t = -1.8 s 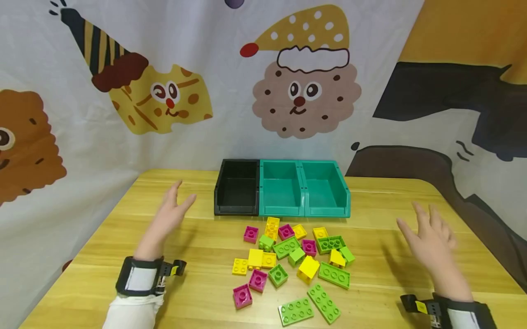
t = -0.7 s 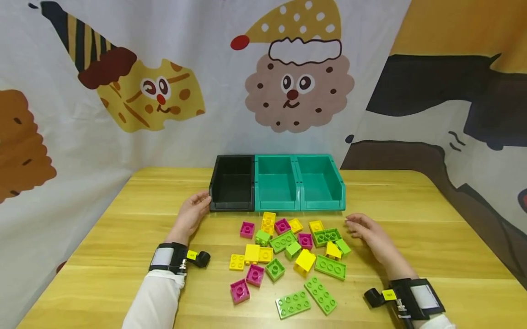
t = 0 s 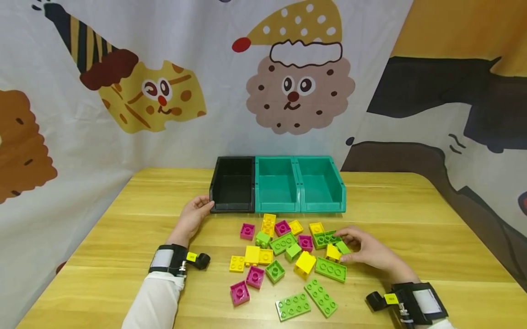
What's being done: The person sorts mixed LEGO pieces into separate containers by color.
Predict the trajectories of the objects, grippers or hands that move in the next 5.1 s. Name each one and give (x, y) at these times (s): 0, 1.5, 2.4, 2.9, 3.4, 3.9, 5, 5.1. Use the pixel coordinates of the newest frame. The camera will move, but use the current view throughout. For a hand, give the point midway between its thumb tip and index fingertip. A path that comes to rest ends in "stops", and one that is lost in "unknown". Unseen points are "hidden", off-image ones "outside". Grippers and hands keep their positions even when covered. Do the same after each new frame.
small green brick: (343, 248) (334, 211) (314, 194) (311, 199) stops
right hand: (341, 248) (336, 211) (315, 193) (316, 192) (312, 192) (323, 186) (326, 243) (326, 248)

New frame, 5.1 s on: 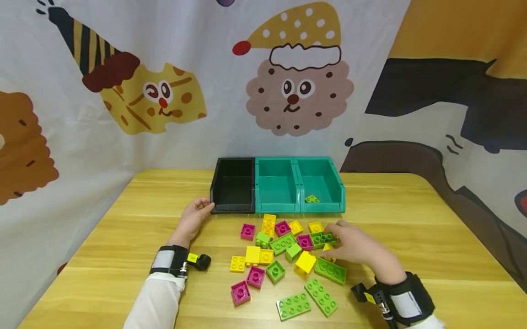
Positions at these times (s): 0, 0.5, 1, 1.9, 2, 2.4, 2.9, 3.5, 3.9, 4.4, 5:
small yellow brick: (328, 250) (329, 249) (329, 248) (308, 207) (304, 201) (284, 193) (279, 197) stops
right hand: (325, 248) (324, 255) (327, 253) (308, 209) (303, 202) (283, 194) (279, 197) (276, 199) (273, 201) (288, 196) (310, 213)

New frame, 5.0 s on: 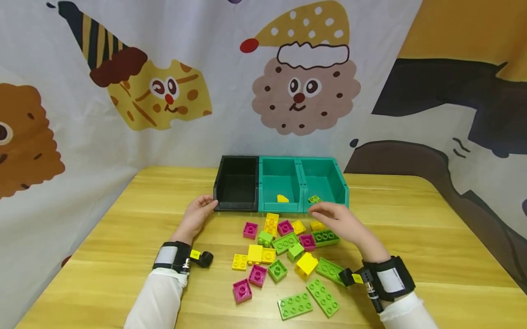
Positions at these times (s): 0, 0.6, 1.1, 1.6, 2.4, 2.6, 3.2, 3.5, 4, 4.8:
long green plate: (325, 238) (325, 238) (325, 238) (325, 237) (328, 234) (326, 228) (327, 190) (325, 188) (319, 192) (318, 188)
right hand: (314, 213) (327, 226) (324, 237) (326, 240) (327, 238) (327, 230) (334, 191) (331, 189) (327, 195) (325, 189)

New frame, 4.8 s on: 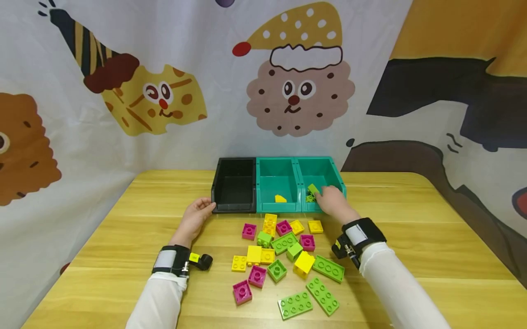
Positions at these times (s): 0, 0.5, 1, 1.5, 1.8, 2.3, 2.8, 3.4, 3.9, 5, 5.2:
long green brick: (329, 269) (329, 269) (329, 269) (329, 269) (329, 269) (326, 271) (326, 271) (327, 270) (326, 268) (318, 199) (316, 193)
right hand: (322, 191) (325, 197) (328, 209) (324, 218) (321, 250) (322, 271) (324, 272) (324, 272) (324, 271) (320, 199) (319, 192)

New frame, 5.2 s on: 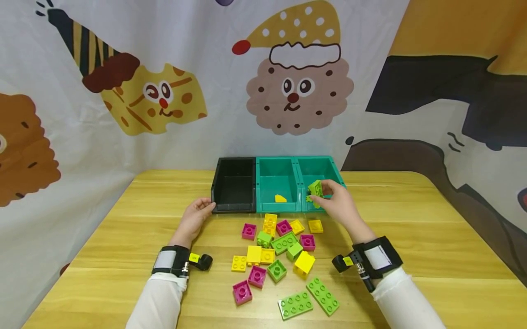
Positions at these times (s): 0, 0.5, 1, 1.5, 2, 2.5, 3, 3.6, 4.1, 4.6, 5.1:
right hand: (319, 190) (319, 187) (317, 186) (315, 192) (320, 190) (321, 190) (319, 210) (314, 227) (316, 232) stops

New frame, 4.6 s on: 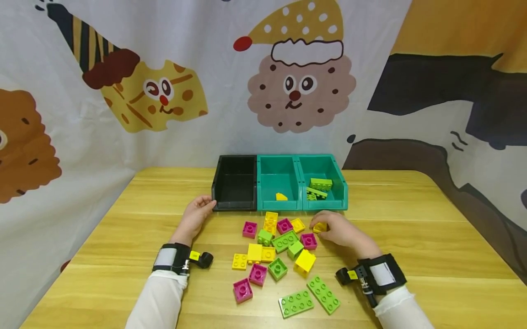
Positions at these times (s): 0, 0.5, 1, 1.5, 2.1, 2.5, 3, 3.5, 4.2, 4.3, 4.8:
small square yellow plate: (319, 227) (319, 226) (317, 218) (301, 199) (278, 191) (273, 193) (273, 194) (271, 195) (267, 198) stops
right hand: (318, 231) (318, 231) (315, 222) (299, 203) (276, 192) (274, 192) (273, 198) (270, 202) (281, 195) (285, 196) (300, 208)

